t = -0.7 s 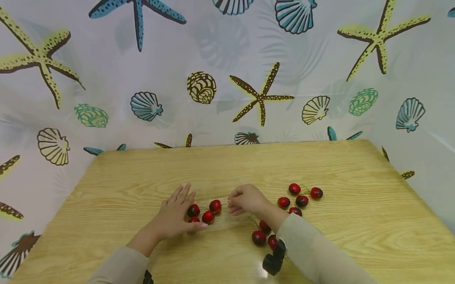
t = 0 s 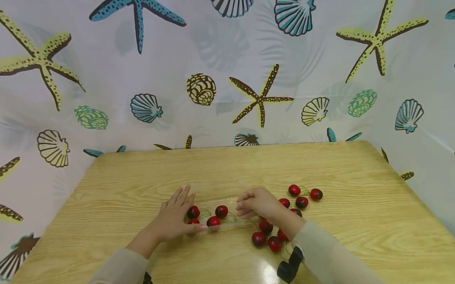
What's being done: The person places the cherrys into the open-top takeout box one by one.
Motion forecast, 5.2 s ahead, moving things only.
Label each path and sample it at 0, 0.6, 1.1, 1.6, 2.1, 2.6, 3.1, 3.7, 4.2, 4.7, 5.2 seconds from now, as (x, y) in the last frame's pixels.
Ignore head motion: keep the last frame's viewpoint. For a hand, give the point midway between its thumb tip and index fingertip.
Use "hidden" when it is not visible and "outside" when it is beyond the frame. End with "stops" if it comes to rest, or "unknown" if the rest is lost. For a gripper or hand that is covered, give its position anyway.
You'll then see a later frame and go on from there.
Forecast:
right hand: (226, 196) (240, 201) (251, 206) (262, 213) (272, 219) (275, 226) (275, 233) (273, 240) (271, 244) (271, 243) (271, 239)

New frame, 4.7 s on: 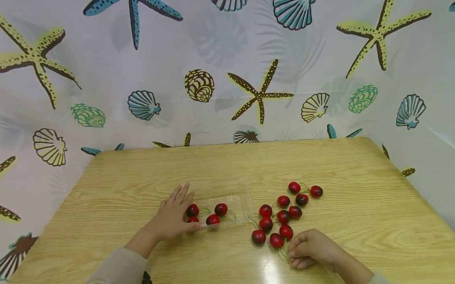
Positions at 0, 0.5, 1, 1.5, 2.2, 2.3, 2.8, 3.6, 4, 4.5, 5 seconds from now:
pair of red cherries: (282, 237) (279, 236) (277, 230) (268, 218) (254, 207) (252, 206) (242, 201) (227, 196) (221, 196) (214, 196) (211, 198)
right hand: (271, 241) (271, 237) (270, 231) (263, 220) (249, 212) (248, 211) (238, 206) (225, 200) (218, 199) (212, 199) (207, 198)

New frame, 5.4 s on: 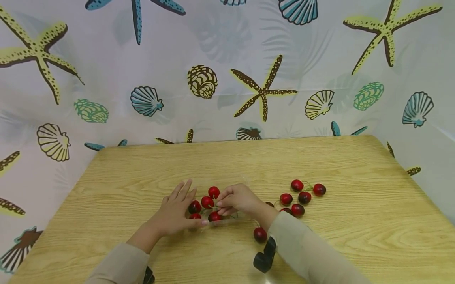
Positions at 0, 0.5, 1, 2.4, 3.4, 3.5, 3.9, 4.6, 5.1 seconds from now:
right hand: (207, 197) (205, 198) (204, 197) (215, 195) (240, 186) (244, 184) (256, 180) (276, 171) (284, 167)

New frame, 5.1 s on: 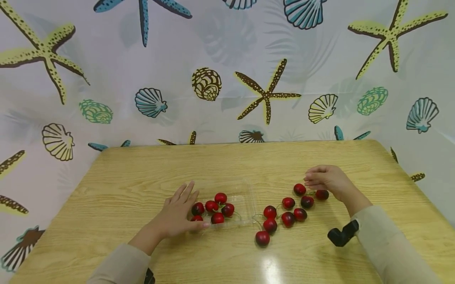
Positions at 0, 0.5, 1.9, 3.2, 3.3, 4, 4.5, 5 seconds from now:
pair of red cherries: (304, 196) (304, 196) (303, 197) (299, 188) (299, 185) (298, 179) (291, 177) (280, 176)
right hand: (287, 170) (290, 169) (288, 179) (292, 172) (293, 171) (294, 167) (288, 164) (278, 163)

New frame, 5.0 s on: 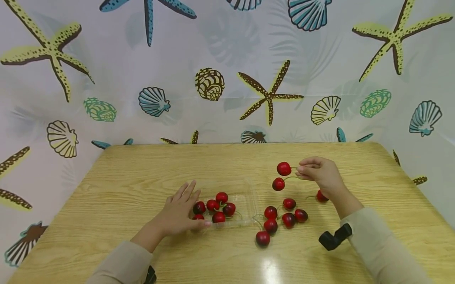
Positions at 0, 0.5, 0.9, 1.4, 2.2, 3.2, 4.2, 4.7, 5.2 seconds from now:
pair of red cherries: (282, 176) (269, 178) (257, 183) (243, 190) (234, 205) (227, 209) (234, 209) stops
right hand: (280, 164) (269, 165) (257, 169) (244, 174) (230, 183) (219, 186) (223, 183) (232, 182) (247, 180)

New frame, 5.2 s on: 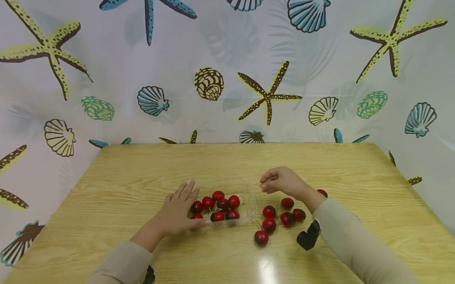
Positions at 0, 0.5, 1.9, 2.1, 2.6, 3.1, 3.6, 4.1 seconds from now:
single red cherry: (322, 193) (322, 193) (322, 193) (322, 193) (322, 193) (321, 198) (319, 198) (307, 198)
right hand: (246, 180) (261, 178) (284, 179) (284, 181) (285, 185) (284, 187) (284, 184) (285, 177)

